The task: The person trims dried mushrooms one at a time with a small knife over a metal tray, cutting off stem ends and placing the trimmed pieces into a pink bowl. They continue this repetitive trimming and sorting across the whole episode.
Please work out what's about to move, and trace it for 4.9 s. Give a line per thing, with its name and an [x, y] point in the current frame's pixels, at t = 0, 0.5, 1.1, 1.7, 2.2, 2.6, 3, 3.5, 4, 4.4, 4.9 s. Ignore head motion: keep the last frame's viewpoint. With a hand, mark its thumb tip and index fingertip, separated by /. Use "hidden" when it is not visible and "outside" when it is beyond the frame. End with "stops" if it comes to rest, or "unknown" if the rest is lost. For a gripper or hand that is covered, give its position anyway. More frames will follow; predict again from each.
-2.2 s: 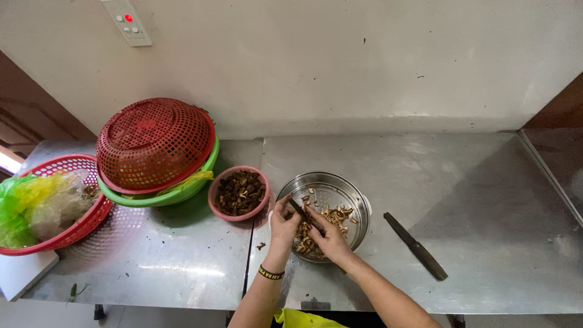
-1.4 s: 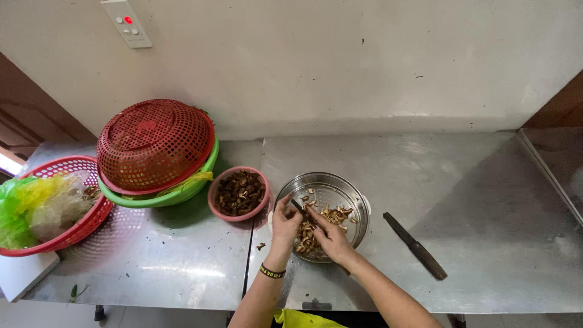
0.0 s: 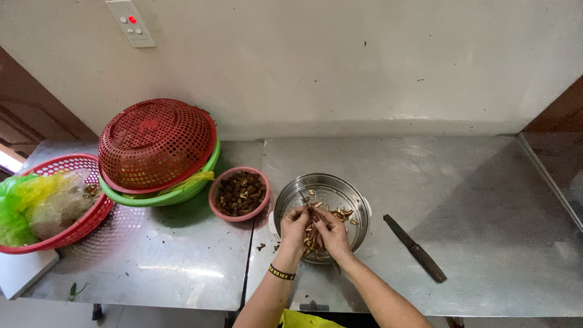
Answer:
small dark-bladed knife: [318, 226] [316, 224] [327, 207] [331, 209] [315, 212] [327, 211] [321, 216] [340, 218] [338, 220] [336, 219] [313, 220]
dried brown mushroom: [307, 209] [299, 211] [307, 199] [304, 195] [301, 201] [303, 200] [307, 203] [317, 210] hidden hidden hidden
dried brown mushroom: hidden hidden hidden hidden hidden hidden hidden hidden hidden [229, 190] [295, 202]
left hand: [309, 205]/[310, 203] [298, 202]/[300, 200] [307, 196]/[310, 196] [301, 195]/[306, 195] [303, 200]/[307, 200] [302, 201]/[305, 201] [306, 204]/[310, 204] [315, 209]/[313, 204] [239, 192]/[239, 189] [234, 185]/[235, 177] [290, 193]/[298, 193]
right hand: [314, 217]/[310, 204] [314, 223]/[313, 201] [325, 205]/[321, 188] [329, 209]/[327, 192] [312, 211]/[308, 195] [325, 213]/[324, 193] [318, 214]/[315, 197] [334, 209]/[328, 203] [337, 212]/[331, 211] [336, 211]/[327, 214] [313, 225]/[307, 201]

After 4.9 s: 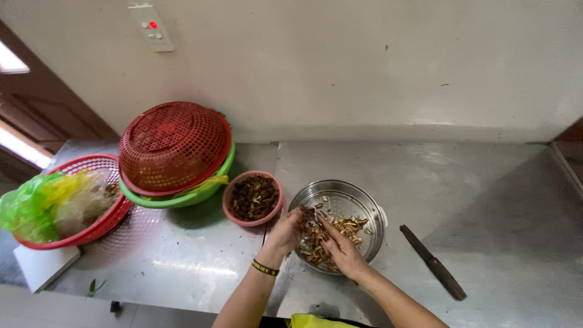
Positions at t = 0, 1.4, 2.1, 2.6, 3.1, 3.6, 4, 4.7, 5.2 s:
small dark-bladed knife: [326, 235] [338, 231] [334, 235] [339, 234] [328, 237] [345, 232] [332, 233] [335, 234] [340, 234]
dried brown mushroom: [308, 215] [323, 221] [320, 222] [325, 223] [313, 223] [320, 219] [316, 220] [318, 219] [323, 222]
left hand: [303, 206]/[312, 206] [328, 220]/[331, 218] [327, 221]/[329, 219] [326, 222]/[328, 221] [320, 220]/[323, 218] [319, 219]/[322, 219] [323, 218]/[326, 219] [322, 217]/[325, 219] [326, 223]/[327, 224]
right hand: [326, 240]/[321, 215] [337, 235]/[334, 216] [333, 241]/[333, 219] [343, 224]/[335, 224] [329, 244]/[325, 219] [345, 221]/[337, 217] [330, 239]/[328, 216] [336, 239]/[331, 218] [344, 230]/[338, 220]

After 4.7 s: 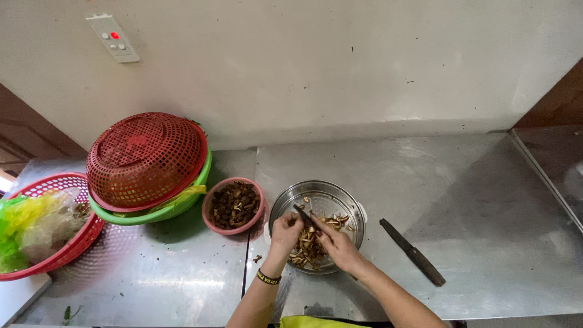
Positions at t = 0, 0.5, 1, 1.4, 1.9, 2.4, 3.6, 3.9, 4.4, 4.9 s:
small dark-bladed knife: [318, 231] [323, 230] [335, 238] [331, 236] [323, 235] [313, 234] [325, 222] [316, 228] [323, 224] [317, 227]
dried brown mushroom: hidden hidden hidden hidden [227, 203] [237, 200] [302, 209] [298, 215] [301, 209] [300, 216]
left hand: [304, 215]/[307, 216] [309, 220]/[309, 222] [279, 218]/[281, 214] [232, 221]/[229, 214] [229, 198]/[230, 196] [240, 197]/[240, 191] [300, 211]/[301, 205] [303, 213]/[304, 208] [298, 210]/[303, 204] [306, 216]/[309, 209]
right hand: [319, 235]/[313, 215] [327, 226]/[320, 217] [326, 224]/[320, 212] [325, 228]/[320, 214] [318, 228]/[312, 214] [310, 227]/[303, 212] [326, 218]/[320, 204] [314, 235]/[312, 208] [320, 228]/[316, 206] [315, 234]/[312, 212]

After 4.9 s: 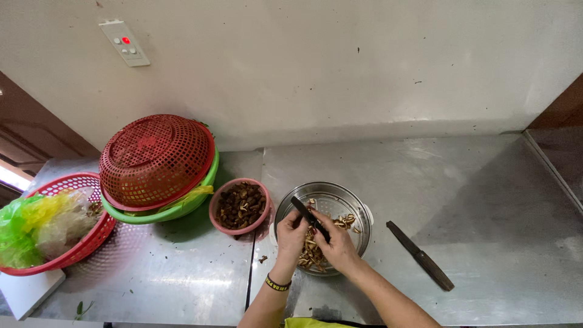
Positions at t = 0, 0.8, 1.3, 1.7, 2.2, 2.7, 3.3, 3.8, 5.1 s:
left hand: [308, 215]/[311, 208] [302, 215]/[305, 208] [297, 214]/[301, 207] [299, 215]/[304, 208] [298, 213]/[301, 208] [297, 212]/[303, 210] [292, 211]/[297, 207] [298, 213]/[302, 209] [304, 215]/[309, 213]
right hand: [316, 232]/[314, 211] [312, 236]/[309, 215] [324, 224]/[324, 204] [311, 238]/[306, 214] [323, 222]/[313, 212] [308, 235]/[302, 213] [311, 230]/[305, 207] [311, 224]/[304, 211] [321, 217]/[321, 237]

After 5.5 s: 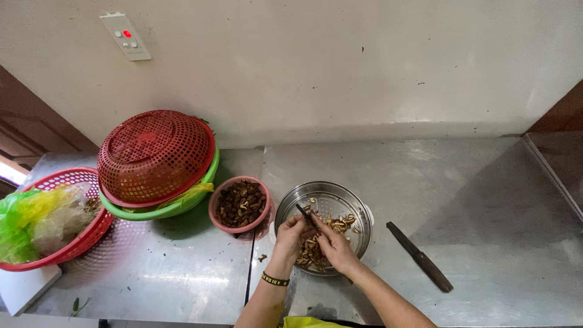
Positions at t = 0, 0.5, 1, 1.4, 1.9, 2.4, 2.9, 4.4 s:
small dark-bladed knife: [318, 231] [326, 230] [316, 230] [323, 228] [316, 231] [328, 225] [316, 228] [328, 228]

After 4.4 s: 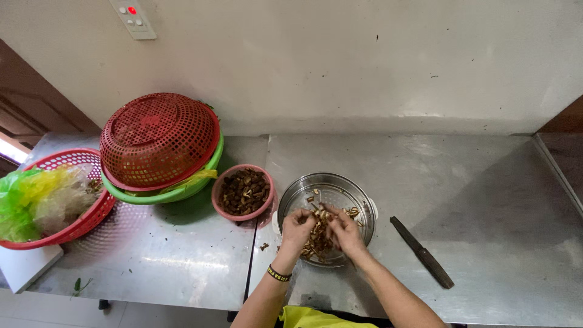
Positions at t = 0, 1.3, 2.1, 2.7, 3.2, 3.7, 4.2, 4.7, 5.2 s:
small dark-bladed knife: [334, 223] [282, 249] [276, 260] [295, 251] [298, 239] [342, 226] [325, 226] [322, 228] [338, 224]
dried brown mushroom: hidden [253, 238] [254, 257] [276, 233] [281, 227] [312, 212] [311, 214] [306, 213] [308, 209]
left hand: [315, 214]/[315, 214] [259, 235]/[257, 228] [256, 258]/[259, 251] [276, 235]/[275, 225] [285, 224]/[292, 216] [310, 210]/[314, 205] [315, 209]/[317, 204] [311, 207]/[314, 203] [306, 208]/[310, 203]
right hand: [329, 217]/[324, 203] [282, 254]/[276, 231] [270, 259]/[264, 239] [295, 245]/[285, 231] [298, 247]/[293, 222] [339, 222]/[339, 203] [322, 227]/[320, 208] [321, 233]/[318, 209] [335, 219]/[333, 201]

